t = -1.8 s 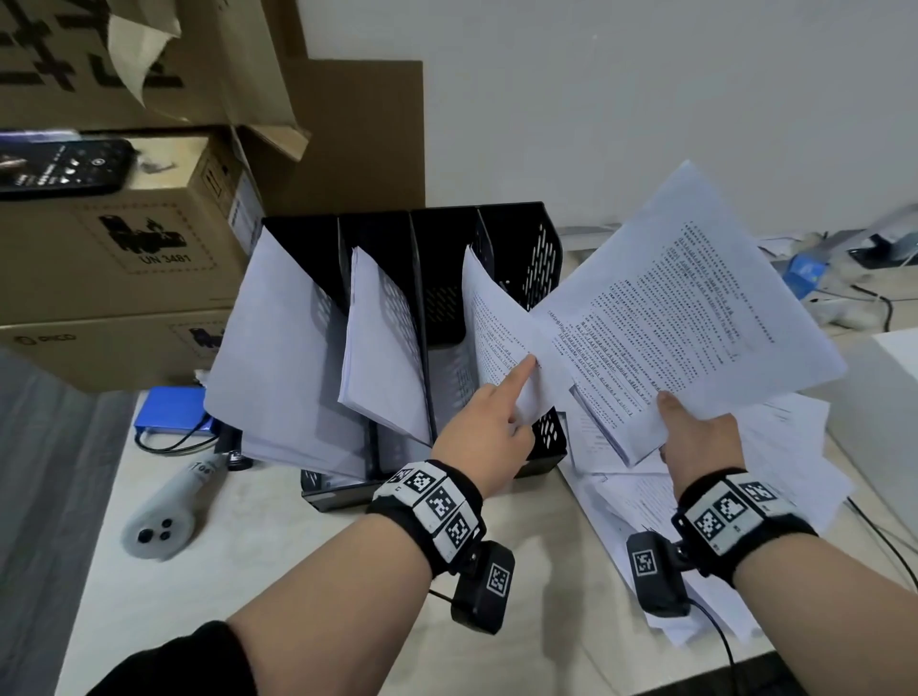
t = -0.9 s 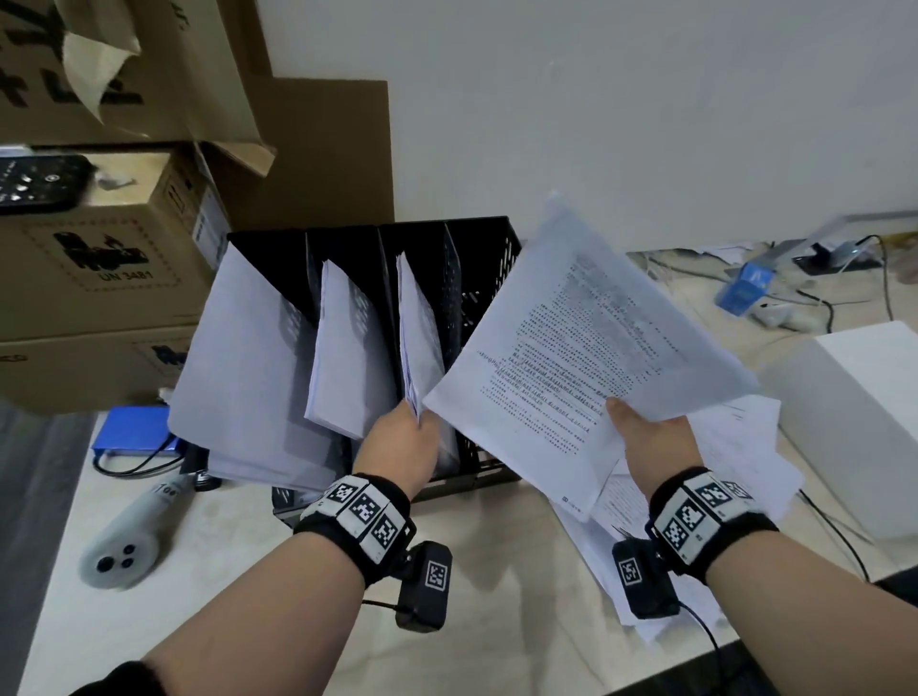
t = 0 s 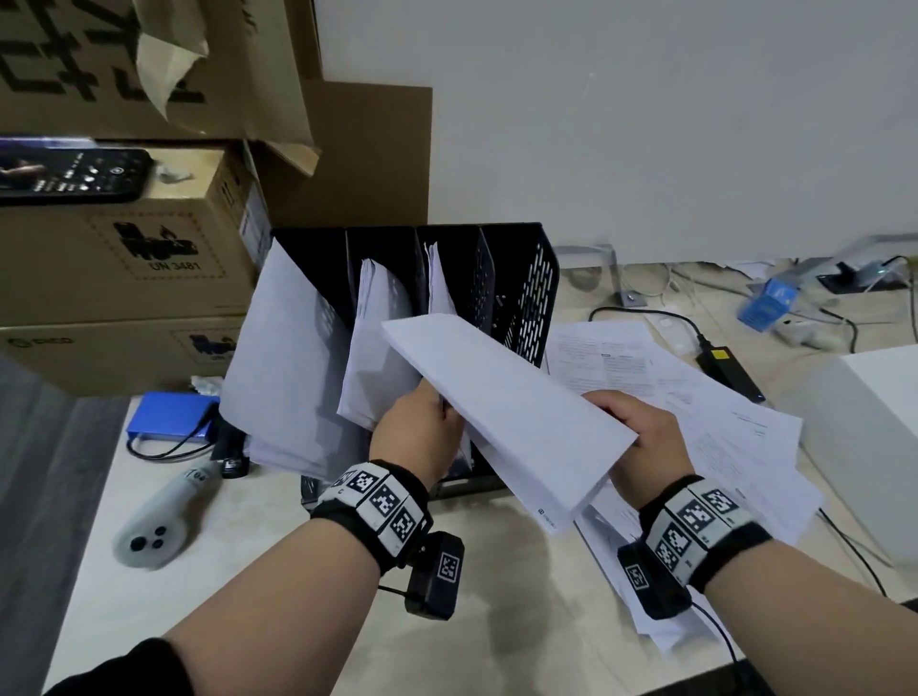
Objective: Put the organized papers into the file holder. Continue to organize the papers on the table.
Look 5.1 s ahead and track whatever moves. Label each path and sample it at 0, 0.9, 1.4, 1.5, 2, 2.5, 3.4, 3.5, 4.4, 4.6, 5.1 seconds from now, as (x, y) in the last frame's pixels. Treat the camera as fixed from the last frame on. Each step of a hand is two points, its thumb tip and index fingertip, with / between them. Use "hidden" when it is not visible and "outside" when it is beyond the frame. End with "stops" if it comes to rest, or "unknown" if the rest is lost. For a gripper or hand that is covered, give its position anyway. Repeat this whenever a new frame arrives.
sheaf of dense text pages: (514, 412) (472, 318) (462, 333) (468, 341) (502, 330) (489, 361) (461, 375) stops
thin sheaf of printed pages: (439, 287) (432, 333) (433, 362) (428, 343) (476, 338) (449, 356) hidden hidden hidden hidden hidden
stack of two-column printed pages: (602, 362) (602, 362) (602, 362) (602, 362) (602, 362) (602, 362) (602, 362) (626, 404) (696, 490) (712, 485) (743, 478)
left hand: (441, 411)/(442, 420) (439, 397)/(435, 418) (450, 400)/(433, 422) (445, 402)/(440, 424) (494, 415)/(495, 352) (491, 446)/(471, 420) (655, 488)/(641, 442) (651, 499)/(632, 432) (615, 530)/(648, 501) (670, 540)/(671, 526) (691, 539)/(731, 541)
right hand: (594, 430)/(568, 413) (509, 406)/(493, 421) (505, 424)/(489, 374) (513, 434)/(506, 373) (497, 422)/(497, 438) (498, 446)/(503, 456) (768, 499)/(756, 489) (772, 505)/(766, 488) (782, 502)/(790, 501) (814, 479)/(803, 483) (758, 517)/(755, 508)

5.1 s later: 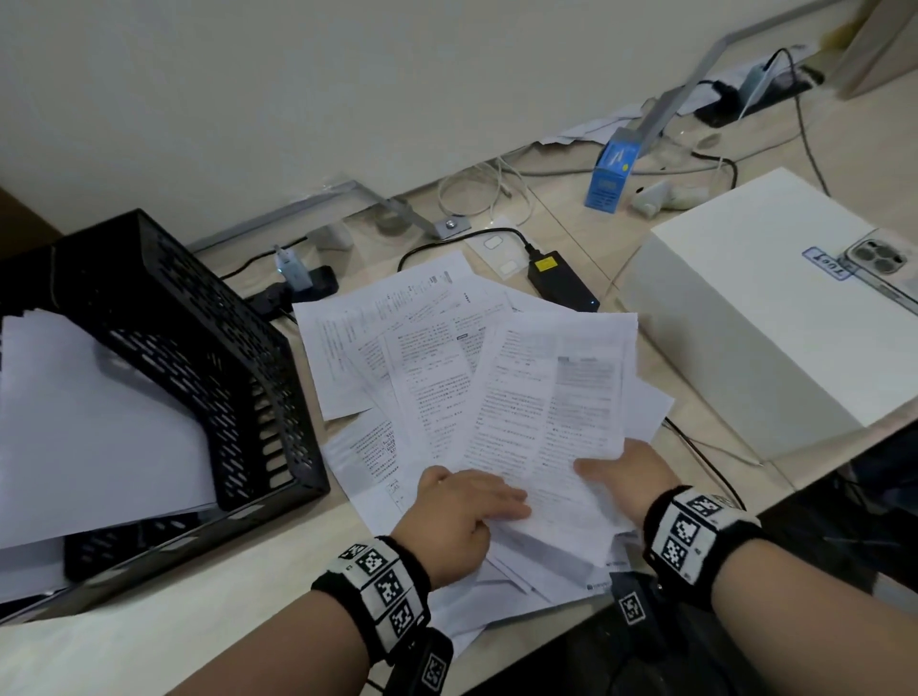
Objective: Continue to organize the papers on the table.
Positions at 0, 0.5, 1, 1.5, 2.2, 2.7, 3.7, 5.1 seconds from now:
stack of two-column printed pages: (545, 423) (628, 377) (590, 416) (545, 418) (633, 325) (551, 413) (618, 276) (516, 398)
left hand: (472, 522)/(527, 507) (449, 425)/(456, 412) (488, 417)/(490, 438) (473, 446)/(480, 433) (495, 523)/(462, 434) (454, 494)/(470, 451) (449, 475)/(436, 415) (447, 478)/(458, 470)
right hand: (573, 462)/(570, 452) (646, 422)/(643, 407) (622, 449)/(619, 429) (596, 427)/(631, 388) (665, 364)/(655, 352) (589, 421)/(587, 412) (645, 354)/(641, 343) (550, 434)/(545, 413)

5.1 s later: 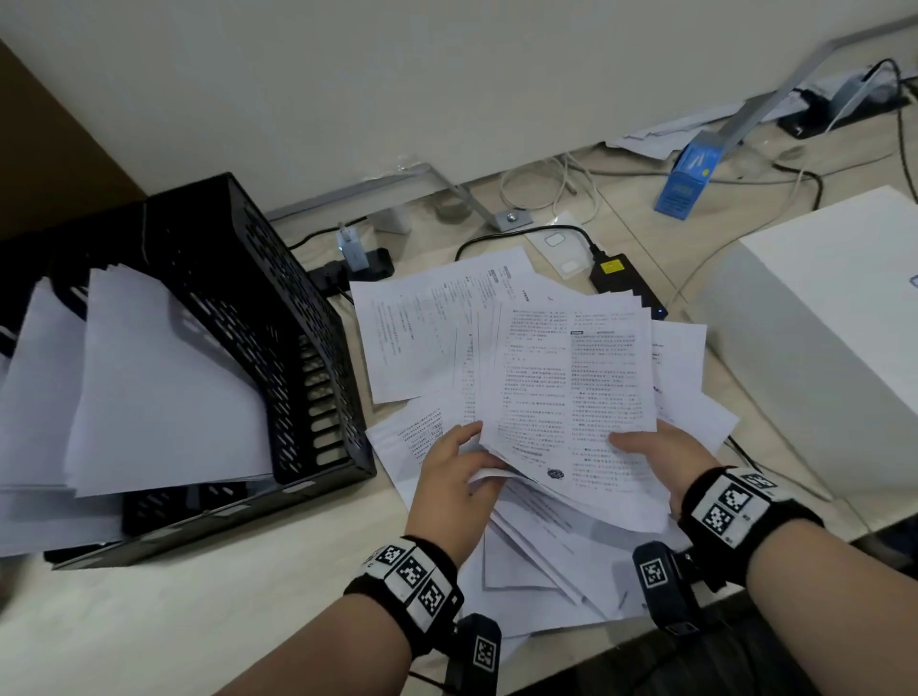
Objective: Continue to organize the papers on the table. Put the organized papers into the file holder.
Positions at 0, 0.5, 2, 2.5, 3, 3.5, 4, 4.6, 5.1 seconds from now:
stack of two-column printed pages: (574, 402) (561, 417) (594, 358) (575, 385) (533, 423) (383, 361) (312, 320) (250, 340) (247, 374)
left hand: (499, 476)/(515, 469) (440, 423)/(441, 411) (525, 381)/(533, 371) (516, 421)/(525, 419) (448, 424)/(459, 412) (281, 462)/(295, 435) (290, 430)/(286, 377) (259, 450)/(261, 406) (391, 494)/(411, 497)
right hand: (609, 442)/(604, 420) (628, 470)/(616, 447) (630, 396)/(624, 379) (623, 433)/(618, 418) (573, 423)/(561, 413) (416, 358)/(400, 367) (322, 345)/(314, 323) (254, 417)/(251, 382) (476, 432)/(474, 430)

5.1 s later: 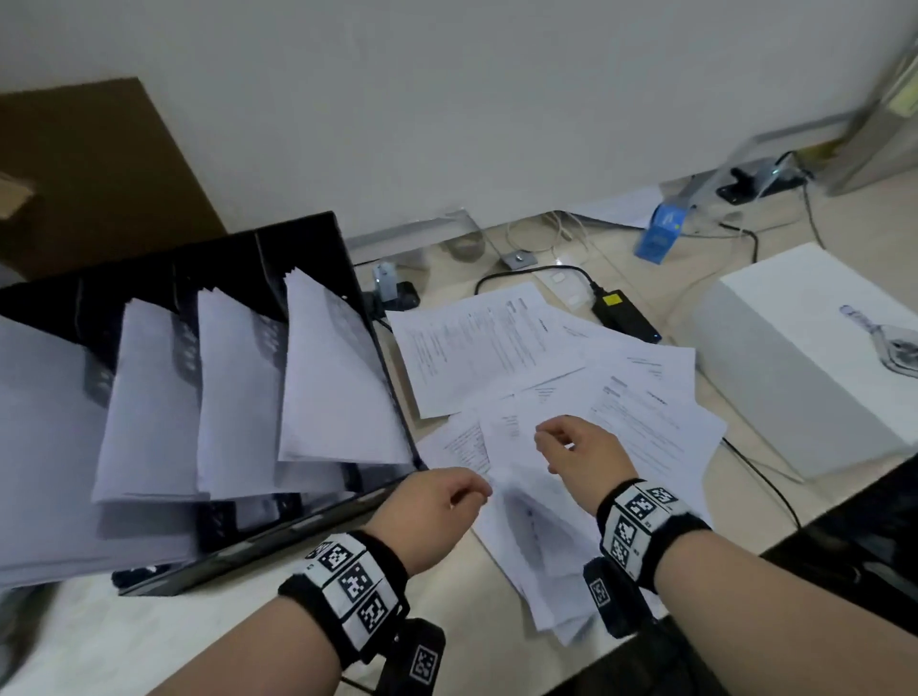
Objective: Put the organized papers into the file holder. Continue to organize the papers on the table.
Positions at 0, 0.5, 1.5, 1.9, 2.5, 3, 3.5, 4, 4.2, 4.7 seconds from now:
stack of titled worksheets: (638, 423) (638, 423) (666, 461) (691, 444) (652, 451) (656, 463) (649, 454) (637, 454) stops
left hand: (477, 490)/(493, 493) (554, 455)/(534, 424) (570, 446)/(566, 449) (535, 428)/(543, 434) (541, 428)/(551, 432) (530, 398)/(536, 402) (487, 405)/(467, 353) (471, 383)/(466, 385) (484, 389)/(470, 388) (559, 411)/(550, 417)
right hand: (539, 435)/(535, 434) (696, 482)/(688, 466) (692, 443)/(691, 423) (730, 434)/(728, 428) (688, 425)/(687, 418) (703, 439)/(698, 437) (693, 438)/(690, 433) (684, 437)/(681, 430) (683, 438)/(683, 430) (681, 421)/(669, 430)

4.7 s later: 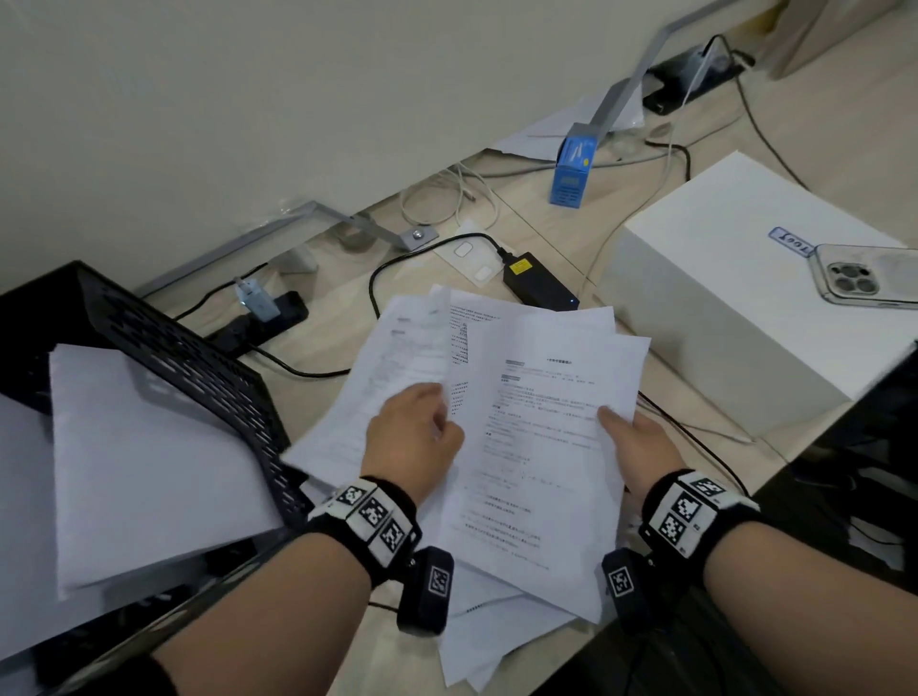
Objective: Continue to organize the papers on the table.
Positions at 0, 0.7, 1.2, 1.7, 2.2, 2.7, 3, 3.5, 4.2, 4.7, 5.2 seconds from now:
stack of titled worksheets: (542, 459) (527, 457) (449, 462) (480, 421) (444, 411) (453, 439) (417, 577) (351, 671) outside stops
stack of pages with tables: hidden hidden (560, 390) (560, 390) (560, 390) (560, 390) (560, 390) (560, 390) (560, 390) (545, 418) (552, 456)
left hand: (451, 425)/(440, 437) (460, 436)/(440, 410) (394, 467)/(399, 449) (406, 437)/(408, 408) (365, 404)/(372, 397) (407, 503)/(408, 480) (310, 607)/(333, 611) (238, 665)/(246, 605) (423, 562)/(427, 531) (465, 529)/(442, 490) (510, 591)/(495, 513)
right hand: (597, 406)/(586, 418) (577, 436)/(570, 433) (518, 481)/(509, 477) (527, 411)/(520, 392) (539, 429)/(529, 429) (523, 443)/(519, 441) (491, 489)/(489, 465) (405, 622)/(406, 632) (639, 476)/(645, 463) (641, 508)/(638, 463) (638, 502)/(649, 486)

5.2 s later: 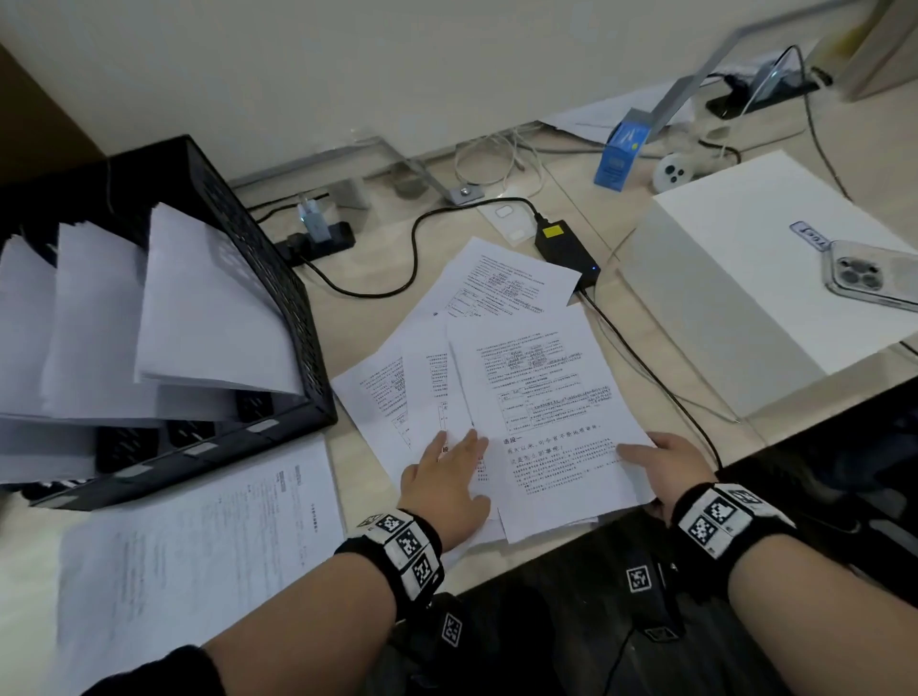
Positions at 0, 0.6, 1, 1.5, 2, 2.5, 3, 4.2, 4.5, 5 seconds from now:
stack of pages with tables: (548, 413) (548, 420) (587, 384) (528, 423) (559, 412) (501, 429) (595, 415) (632, 379) (591, 381) (542, 376)
left hand: (482, 493)/(482, 431) (490, 517)/(455, 420) (435, 453)/(411, 407) (442, 481)/(448, 436) (433, 494)/(367, 437) (438, 469)/(444, 445) (442, 410)/(446, 442) (479, 422)/(491, 404) (409, 373)/(375, 356) (433, 420)/(440, 380)
right hand: (614, 451)/(630, 445) (600, 466)/(599, 459) (643, 451)/(635, 447) (597, 463)/(597, 452) (632, 449)/(624, 439) (566, 455)/(560, 438) (632, 432)/(629, 420) (656, 416)/(662, 419) (629, 411)/(631, 404) (601, 400)/(598, 384)

